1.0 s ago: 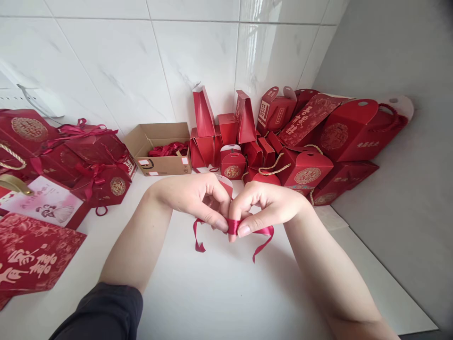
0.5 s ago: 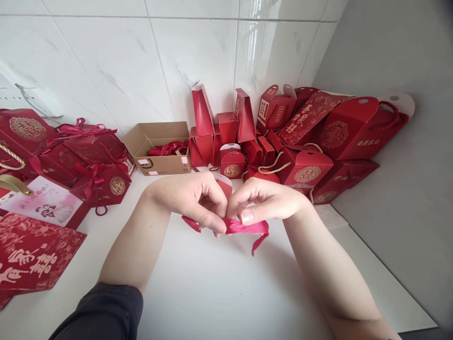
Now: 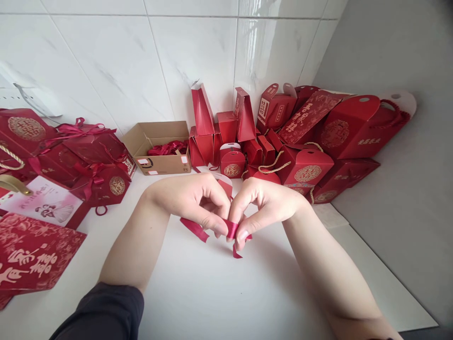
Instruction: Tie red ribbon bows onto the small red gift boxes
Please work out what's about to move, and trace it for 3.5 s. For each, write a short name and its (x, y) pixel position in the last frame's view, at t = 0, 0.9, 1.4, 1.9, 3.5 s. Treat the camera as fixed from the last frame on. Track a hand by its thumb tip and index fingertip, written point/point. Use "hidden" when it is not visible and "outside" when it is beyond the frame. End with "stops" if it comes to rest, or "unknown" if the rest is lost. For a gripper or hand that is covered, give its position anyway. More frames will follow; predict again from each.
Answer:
red satin ribbon: (231, 230) (231, 179) (272, 179) (327, 179) (258, 233)
small red gift box with cord handles: (222, 190) (222, 190) (222, 190) (216, 199) (217, 221)
left hand: (227, 234)/(220, 239) (179, 186)/(169, 190) (201, 187)/(206, 179) (201, 182)/(191, 185) (211, 212)/(216, 187)
right hand: (239, 246)/(230, 242) (289, 183)/(297, 192) unknown

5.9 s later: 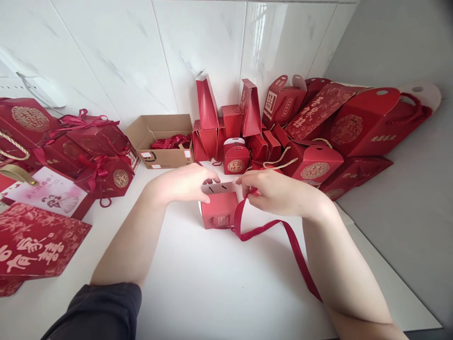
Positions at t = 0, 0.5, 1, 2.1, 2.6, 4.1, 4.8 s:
red satin ribbon: (268, 226) (268, 223) hidden (270, 229) (268, 231) (239, 228) (235, 245)
small red gift box with cord handles: (219, 206) (220, 206) (219, 206) (225, 211) stops
left hand: (210, 198)/(218, 190) (213, 203)/(219, 195) (223, 184)/(231, 172) (237, 195)/(245, 198) (230, 198)/(243, 199) (234, 191)/(235, 196) (232, 196)/(239, 194)

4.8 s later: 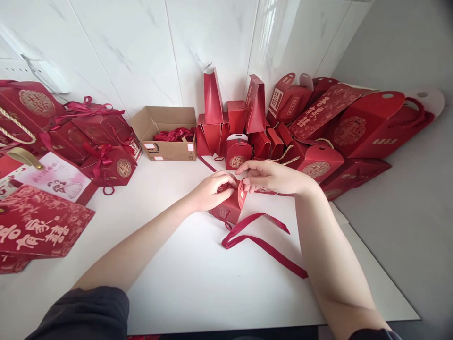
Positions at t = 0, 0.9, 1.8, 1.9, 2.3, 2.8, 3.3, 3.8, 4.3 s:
red satin ribbon: (234, 236) (241, 234) (255, 241) (257, 242) (266, 248) (266, 249) (265, 247) (249, 233) (248, 233)
left hand: (233, 190)/(240, 189) (236, 192)/(243, 182) (236, 194)/(243, 184) (236, 196)/(245, 186) (238, 196)/(246, 195) (238, 190)/(245, 191) (243, 192)/(245, 200) (235, 176)/(240, 181) (239, 187)/(236, 194)
right hand: (246, 184)/(237, 180) (277, 213)/(270, 217) unknown

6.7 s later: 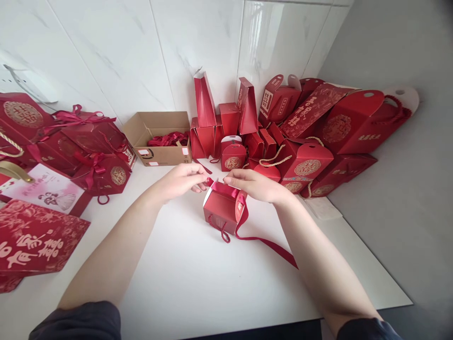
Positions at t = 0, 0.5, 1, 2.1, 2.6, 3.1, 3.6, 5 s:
red satin ribbon: (241, 224) (226, 194) (217, 192) (219, 188) (217, 189) (219, 189) (219, 191) (209, 202)
small red gift box with cord handles: (224, 208) (222, 208) (217, 207) (215, 208) (215, 208) (215, 208) (215, 208) (213, 212)
left hand: (210, 177)/(208, 183) (161, 143)/(167, 147) (121, 128)/(132, 130) (230, 142)/(229, 145) (222, 137)/(217, 149) (230, 139)/(223, 150) (230, 140)/(221, 150) (187, 113)/(194, 133)
right hand: (225, 180)/(231, 189) (244, 193)/(249, 203) (246, 207)/(246, 208) (238, 171)/(231, 175) (255, 205)/(238, 206) (240, 222)/(231, 223) (243, 220)/(243, 231) (274, 156)/(277, 166)

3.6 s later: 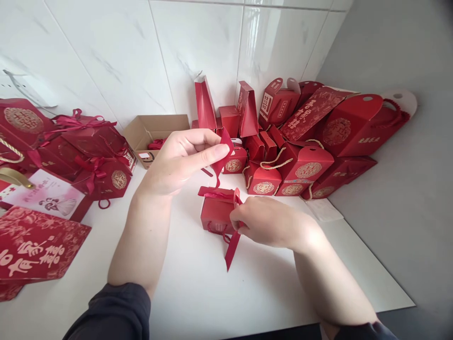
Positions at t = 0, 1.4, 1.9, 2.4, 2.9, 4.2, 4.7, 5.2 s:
red satin ribbon: (222, 195) (215, 209) (225, 182) (232, 187) (241, 186) (243, 162) (253, 165) (271, 166)
small red gift box with cord handles: (218, 212) (218, 218) (229, 231) (229, 231) (229, 231) (229, 231) (232, 220) (236, 222)
left hand: (235, 147)/(225, 157) (195, 124)/(200, 140) (251, 157)/(249, 153) (256, 167)/(254, 171) (261, 166)/(263, 170) (262, 170)/(265, 167) (240, 222)/(251, 198) (247, 223)/(244, 206)
right hand: (246, 224)/(246, 234) (279, 163)/(281, 172) (246, 163)/(247, 173) (257, 155)/(255, 172) (260, 154)/(266, 166) (263, 119)/(270, 133) (291, 120)/(298, 133) (313, 125)/(320, 138)

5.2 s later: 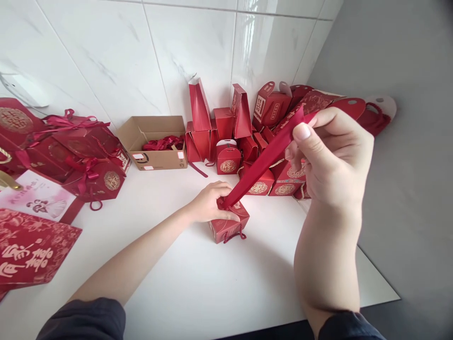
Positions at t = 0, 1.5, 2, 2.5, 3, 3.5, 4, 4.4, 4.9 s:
red satin ribbon: (258, 165) (250, 174) (224, 177) (225, 201) (224, 199) (232, 209) (230, 208) (234, 210) (234, 213)
small red gift box with cord handles: (229, 222) (232, 229) (231, 236) (223, 223) (222, 225) (224, 234) (225, 237) stops
left hand: (240, 222)/(238, 206) (239, 224)/(242, 218) (235, 236)/(245, 220) (226, 221)/(225, 218) (224, 213)/(227, 212) (228, 228)/(230, 226) (227, 232)/(229, 228) stops
right hand: (295, 126)/(302, 139) (276, 139)/(283, 147) (226, 125)/(238, 143) (240, 182)/(239, 187) (234, 210)/(225, 204) (230, 221)/(219, 210) (229, 213)/(221, 214) (242, 189)/(239, 192) (246, 222)/(241, 222)

